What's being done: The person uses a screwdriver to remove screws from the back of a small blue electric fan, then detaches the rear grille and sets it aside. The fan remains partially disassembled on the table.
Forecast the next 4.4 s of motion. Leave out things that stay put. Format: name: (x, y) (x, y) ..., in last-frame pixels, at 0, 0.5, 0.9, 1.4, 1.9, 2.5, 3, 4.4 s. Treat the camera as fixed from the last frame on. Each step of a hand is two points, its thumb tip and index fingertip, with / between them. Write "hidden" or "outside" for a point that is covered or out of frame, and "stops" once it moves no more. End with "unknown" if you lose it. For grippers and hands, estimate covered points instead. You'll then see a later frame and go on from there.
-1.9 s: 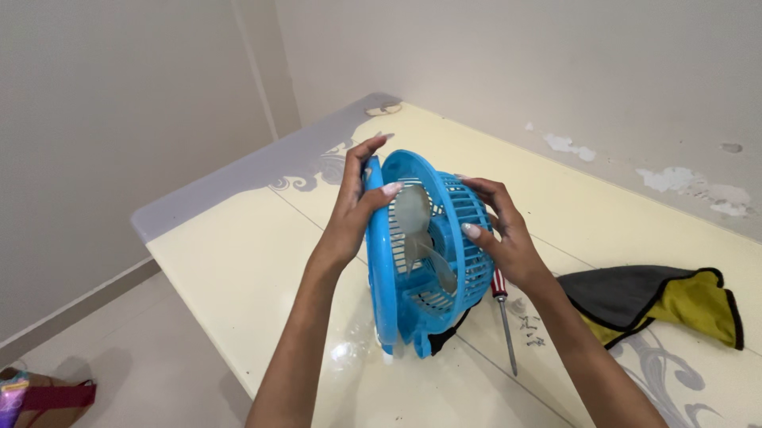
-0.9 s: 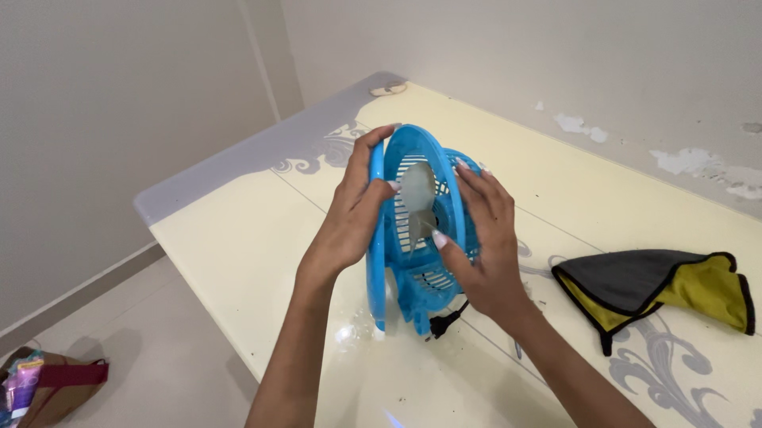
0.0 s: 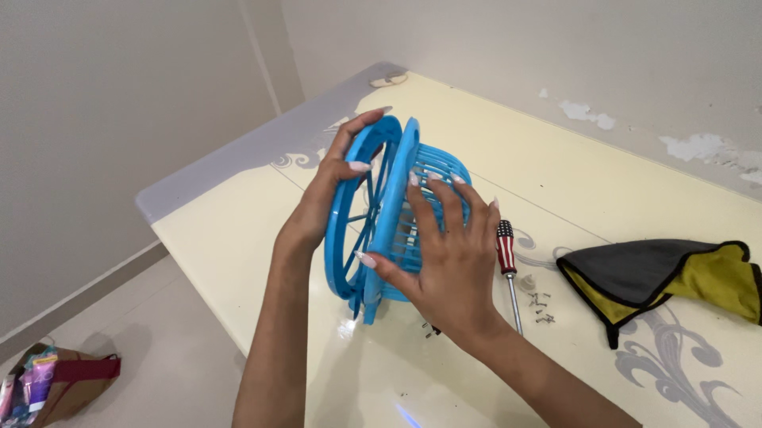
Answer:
blue fan body with rear grille and cord: (417, 214) (424, 217) (427, 218) (430, 219) (438, 209) (448, 195) (457, 190) (430, 215)
blue front fan grille: (361, 214) (362, 217) (364, 224) (356, 223) (397, 224) (427, 196) (443, 194) (424, 187)
left hand: (360, 175)/(378, 113) (369, 176)/(378, 114) (379, 182)/(380, 121) (358, 181)/(363, 122) (422, 169)/(395, 117) (436, 119)/(396, 96) (455, 110)/(437, 85) (366, 203)/(350, 180)
right hand: (364, 260)/(415, 188) (409, 250)/(440, 171) (437, 250)/(447, 178) (445, 257)/(453, 175) (426, 249)/(457, 170) (482, 160)/(489, 132) (510, 159)/(516, 134) (488, 195)/(481, 185)

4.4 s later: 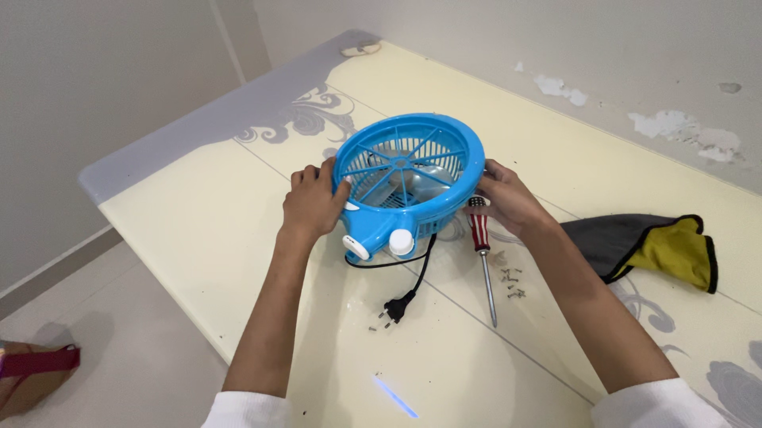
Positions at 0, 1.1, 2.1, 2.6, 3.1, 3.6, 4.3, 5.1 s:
blue fan body with rear grille and cord: (411, 194) (395, 198) (394, 193) (396, 192) (394, 193) (398, 192) (402, 206) (397, 173)
blue front fan grille: (405, 166) (392, 180) (391, 176) (392, 175) (392, 176) (397, 176) (402, 187) (398, 177)
small metal screw: (371, 328) (395, 329) (401, 322) (401, 328) (465, 270) (494, 240) hidden hidden
left hand: (346, 182)/(330, 159) (344, 218)/(318, 197) (344, 217)/(317, 197) (346, 217)/(318, 196) (344, 216)/(320, 196) (350, 216)/(325, 193) (347, 193)/(322, 188) (332, 193)/(300, 153)
right hand: (468, 174)/(461, 165) (402, 331)/(401, 318) (425, 305)/(427, 298) (407, 330)/(407, 318) (466, 271)/(468, 266) (500, 238)/(499, 232) (452, 225)/(488, 195) (466, 196)/(491, 159)

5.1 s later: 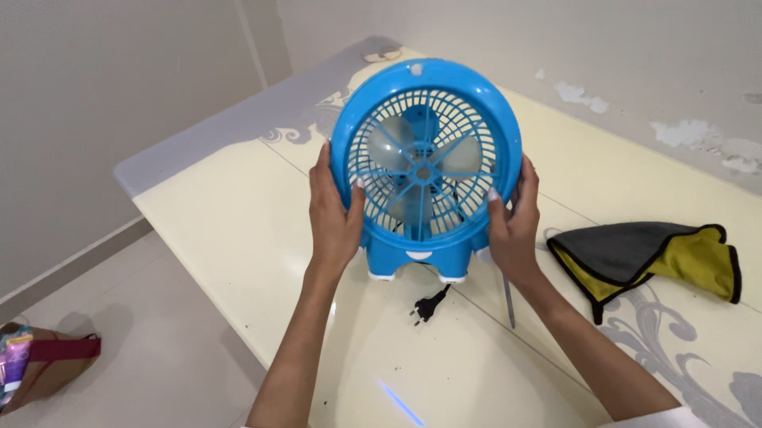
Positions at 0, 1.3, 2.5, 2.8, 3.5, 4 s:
blue fan body with rear grille and cord: (423, 166) (440, 178) (425, 175) (430, 176) (426, 181) (426, 183)
blue front fan grille: (424, 170) (398, 178) (396, 175) (398, 176) (397, 186) (402, 186)
left hand: (357, 185)/(325, 144) (442, 119)/(384, 73) (343, 104)/(372, 81) (373, 108)/(381, 83) (423, 92)/(404, 92) (431, 91)/(412, 95)
right hand: (492, 191)/(520, 154) (431, 229)/(449, 167) (407, 218)/(424, 151) (385, 223)/(425, 155) (429, 253)/(481, 208) (417, 286)/(436, 279)

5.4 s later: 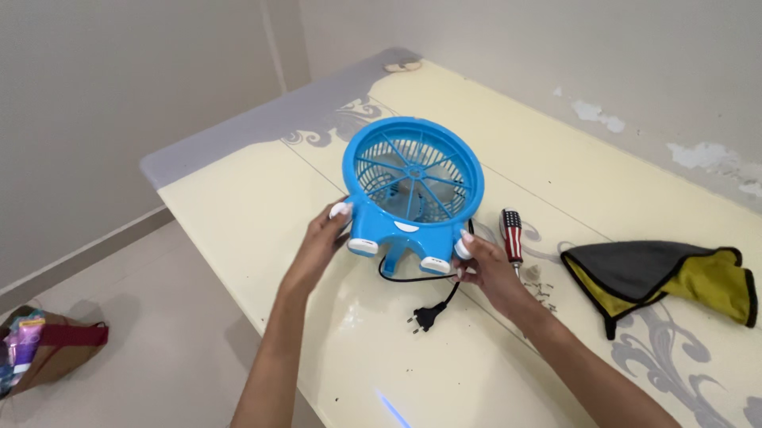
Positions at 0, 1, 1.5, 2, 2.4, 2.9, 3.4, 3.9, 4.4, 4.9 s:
blue fan body with rear grille and cord: (411, 193) (352, 191) (412, 190) (438, 204) (431, 211) (432, 220) (426, 229) (426, 246) (421, 248) (419, 243)
blue front fan grille: (412, 174) (386, 186) (467, 166) (511, 178) hidden hidden hidden hidden hidden hidden
left hand: (342, 207)/(348, 197) (378, 180)/(353, 155) (477, 220)/(454, 170) (509, 247)/(508, 204) (514, 277)/(498, 221) (376, 202)/(359, 194) (380, 223)/(358, 215) (391, 253)/(357, 237) (437, 186)/(431, 158) (441, 192)/(427, 165)
right hand: (468, 234)/(457, 252) (422, 256)/(413, 248) (511, 148)/(468, 155) (503, 184)/(488, 187) (501, 198)/(495, 186) (494, 221)/(491, 206) (489, 233)/(489, 218) (493, 257)/(484, 229) (454, 192)/(449, 170) (454, 195)/(448, 175)

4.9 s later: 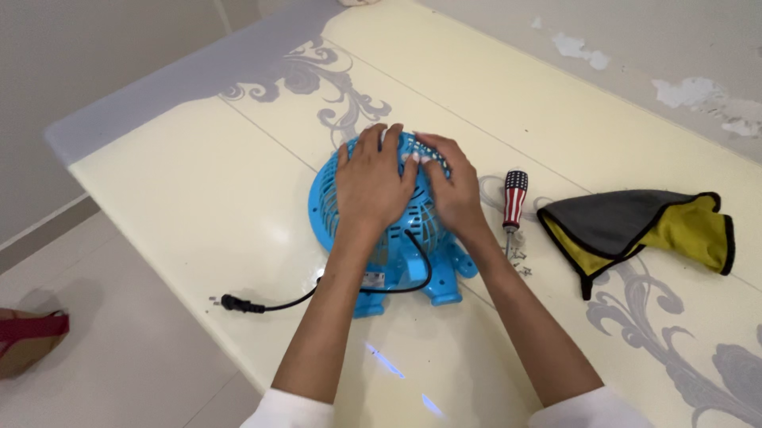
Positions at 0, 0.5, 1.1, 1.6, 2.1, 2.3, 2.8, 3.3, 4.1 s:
flag-patterned screwdriver: (511, 226) (511, 226) (511, 226) (509, 219) (504, 206) (509, 187) (545, 163) (579, 159) (580, 157)
small metal screw: hidden hidden hidden hidden hidden hidden hidden (511, 229) (493, 224)
left hand: (413, 157)/(395, 125) (413, 159)/(394, 127) (417, 161)/(396, 127) (410, 159)/(396, 128) (411, 159)/(397, 128) (411, 159)/(397, 130) (460, 185)/(445, 149) (454, 181)/(452, 161) (459, 176)/(462, 166)
right hand: (428, 160)/(420, 137) (425, 162)/(420, 138) (428, 167)/(420, 145) (495, 204)/(529, 210) (500, 185)/(512, 200) (507, 162)/(516, 186) (543, 141)/(544, 152) (569, 150)/(578, 151) (582, 138)/(584, 138)

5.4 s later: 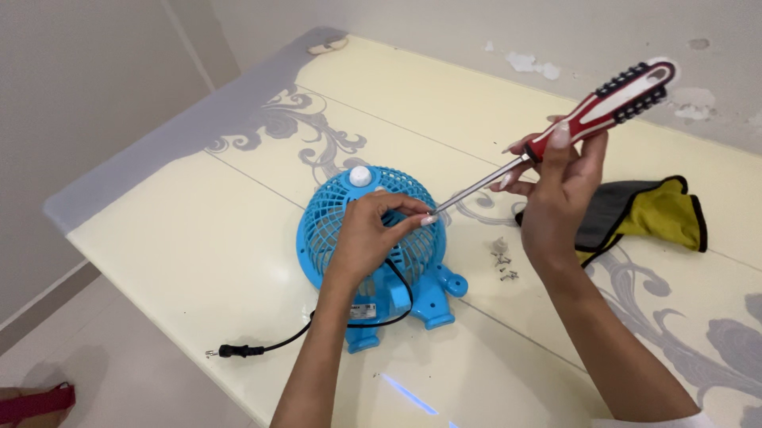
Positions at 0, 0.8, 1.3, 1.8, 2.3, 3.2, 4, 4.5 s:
blue fan body with rear grille and cord: (374, 244) (374, 244) (374, 244) (374, 244) (374, 244) (366, 243) (365, 241) (356, 241)
flag-patterned screwdriver: (542, 149) (540, 147) (542, 149) (530, 148) (554, 153) (475, 243) (446, 251) (444, 250)
small metal screw: (432, 214) (431, 212) (430, 212) (430, 213) (445, 234) (426, 303) hidden hidden
left hand: (429, 221)/(426, 212) (429, 221)/(425, 210) (430, 220)/(425, 210) (427, 223)/(424, 213) (423, 200)/(421, 183) (408, 187)/(416, 204) (408, 189)/(417, 203) (405, 163)/(460, 156)
right hand: (562, 130)/(554, 120) (561, 130)/(556, 116) (564, 129)/(557, 117) (539, 133)/(547, 122) (561, 136)/(569, 125) (468, 243)/(479, 220) (428, 264)/(449, 229) (421, 267)/(437, 245)

